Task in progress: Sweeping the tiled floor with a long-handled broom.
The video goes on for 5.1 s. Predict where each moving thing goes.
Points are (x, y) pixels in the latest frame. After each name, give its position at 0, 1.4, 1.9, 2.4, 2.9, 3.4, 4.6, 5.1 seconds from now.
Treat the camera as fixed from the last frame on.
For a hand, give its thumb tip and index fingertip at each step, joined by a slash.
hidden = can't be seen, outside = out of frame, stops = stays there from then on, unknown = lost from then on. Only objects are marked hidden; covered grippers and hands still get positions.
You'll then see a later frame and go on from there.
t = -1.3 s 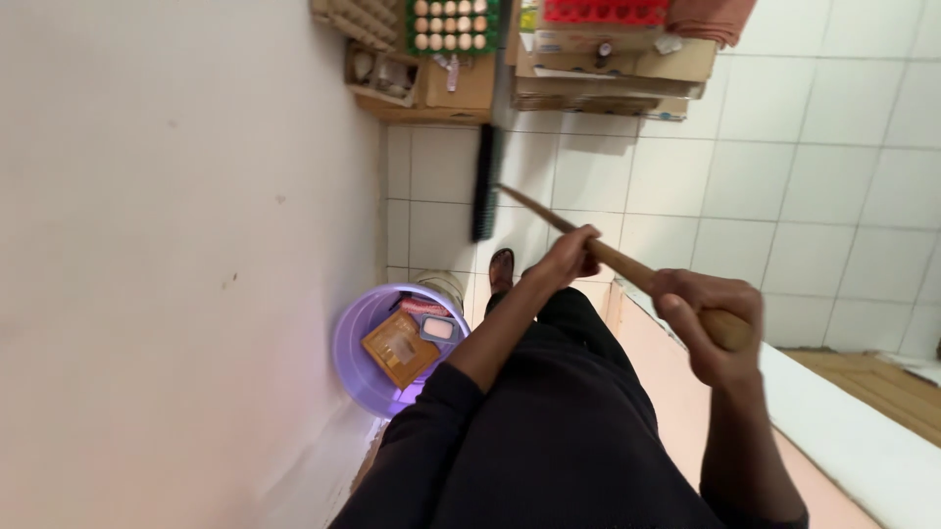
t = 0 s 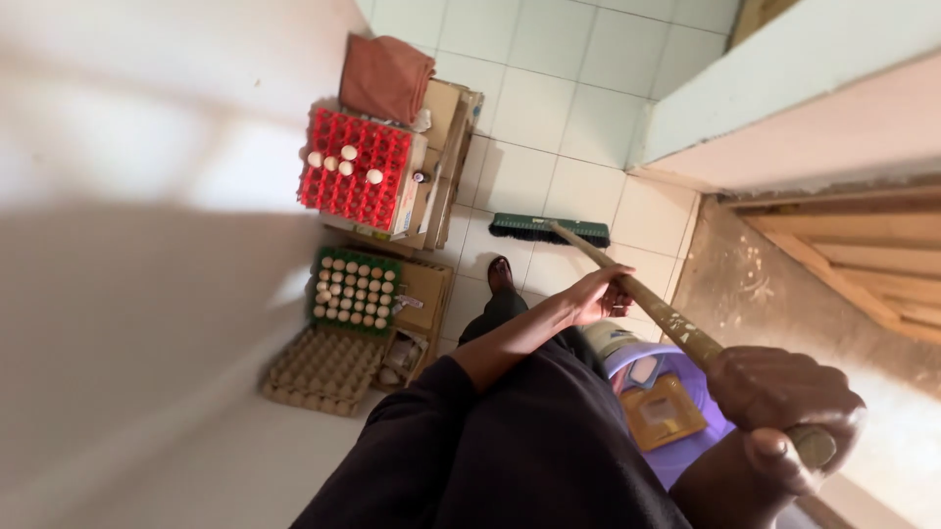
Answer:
green broom with long wooden handle: (600, 259) (536, 240) (554, 286) (597, 297) (685, 229) (802, 276) (705, 219) (663, 232)
left hand: (631, 268)/(631, 288) (550, 255)/(548, 264) (573, 293)/(570, 301) (593, 305)/(590, 313) (669, 256)/(667, 264) (772, 292)/(769, 310) (694, 247)/(690, 266) (659, 257)/(658, 268)
right hand: (774, 445)/(761, 439) (511, 385)/(512, 397) (560, 520)/(557, 528) (653, 482)/(629, 484) (877, 437)/(838, 440) outside (913, 329)/(923, 344) (864, 347)/(804, 372)

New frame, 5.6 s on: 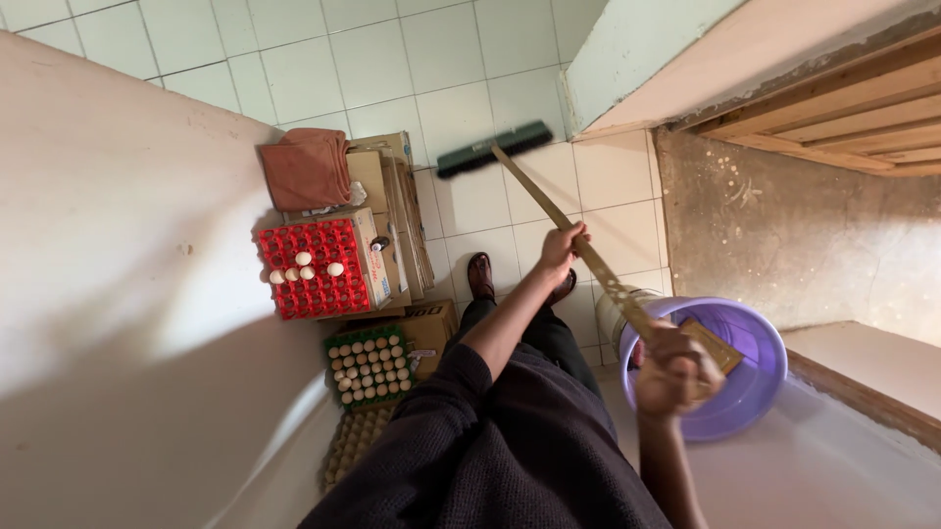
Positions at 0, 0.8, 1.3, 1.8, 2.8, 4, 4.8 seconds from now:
green broom with long wooden handle: (557, 216) (512, 240) (500, 213) (490, 112) (570, 62) outside outside
left hand: (581, 222)/(585, 231) (548, 239)/(556, 251) (537, 223)/(544, 234) (521, 140)/(528, 154) (610, 78)/(613, 88) outside outside
right hand: (684, 356)/(663, 362) (582, 364)/(583, 373) (571, 344)/(566, 361) (577, 210)/(574, 229) (774, 68)/(771, 102) outside outside

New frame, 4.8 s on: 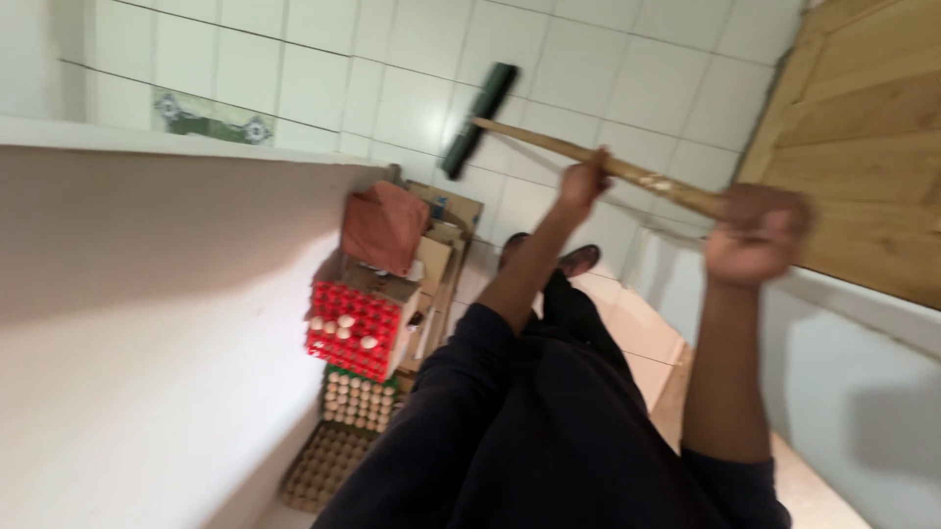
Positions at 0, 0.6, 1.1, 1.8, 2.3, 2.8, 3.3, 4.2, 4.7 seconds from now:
green broom with long wooden handle: (576, 153) (712, 166) (797, 153) (717, 97) (566, 51) (533, 82) (478, 101) (451, 109) (436, 96)
left hand: (604, 147)/(610, 158) (706, 150)/(710, 169) (770, 159)/(787, 174) (744, 121)/(755, 157) (576, 73)/(591, 90) (564, 103)/(571, 112) (514, 113)/(522, 120) (493, 122)/(499, 123) (471, 105)/(479, 111)
right hand: (783, 213)/(762, 229) outside (839, 168)/(848, 189) outside (809, 62)/(790, 90) (785, 104)/(736, 151) (624, 154)/(619, 162) (567, 153)/(573, 178) (551, 129)/(548, 153)

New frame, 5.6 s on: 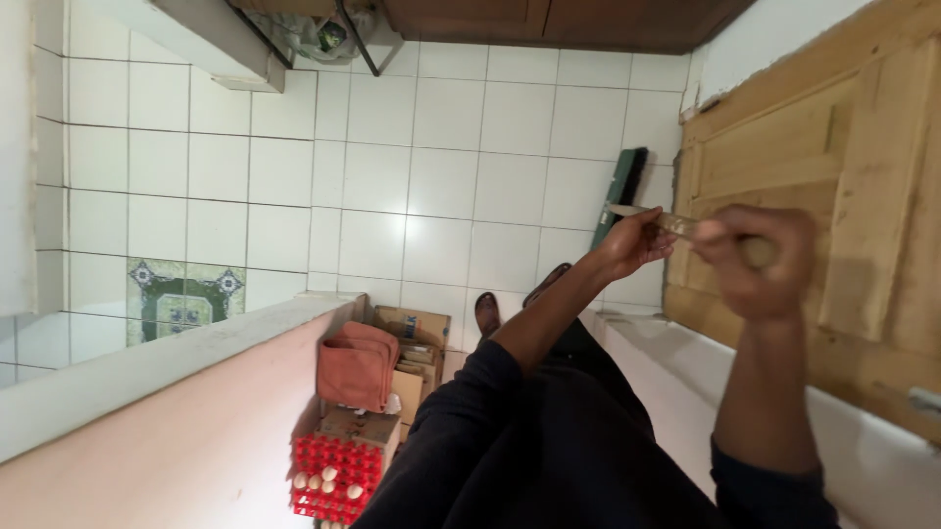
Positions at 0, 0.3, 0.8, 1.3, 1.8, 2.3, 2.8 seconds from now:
green broom with long wooden handle: (647, 216) (688, 161) (620, 171) (474, 198) (527, 158) (646, 67) (549, 36)
left hand: (656, 207)/(666, 219) (677, 182)/(697, 192) (593, 171)/(621, 180) (479, 189)/(485, 189) (504, 160)/(521, 162) (629, 90)/(649, 106) (554, 70)/(580, 82)
right hand: (702, 219)/(707, 238) (691, 168)/(700, 191) (720, 151)/(721, 169) (598, 163)/(603, 187) (832, 66)/(795, 89) (620, 60)/(633, 71) outside

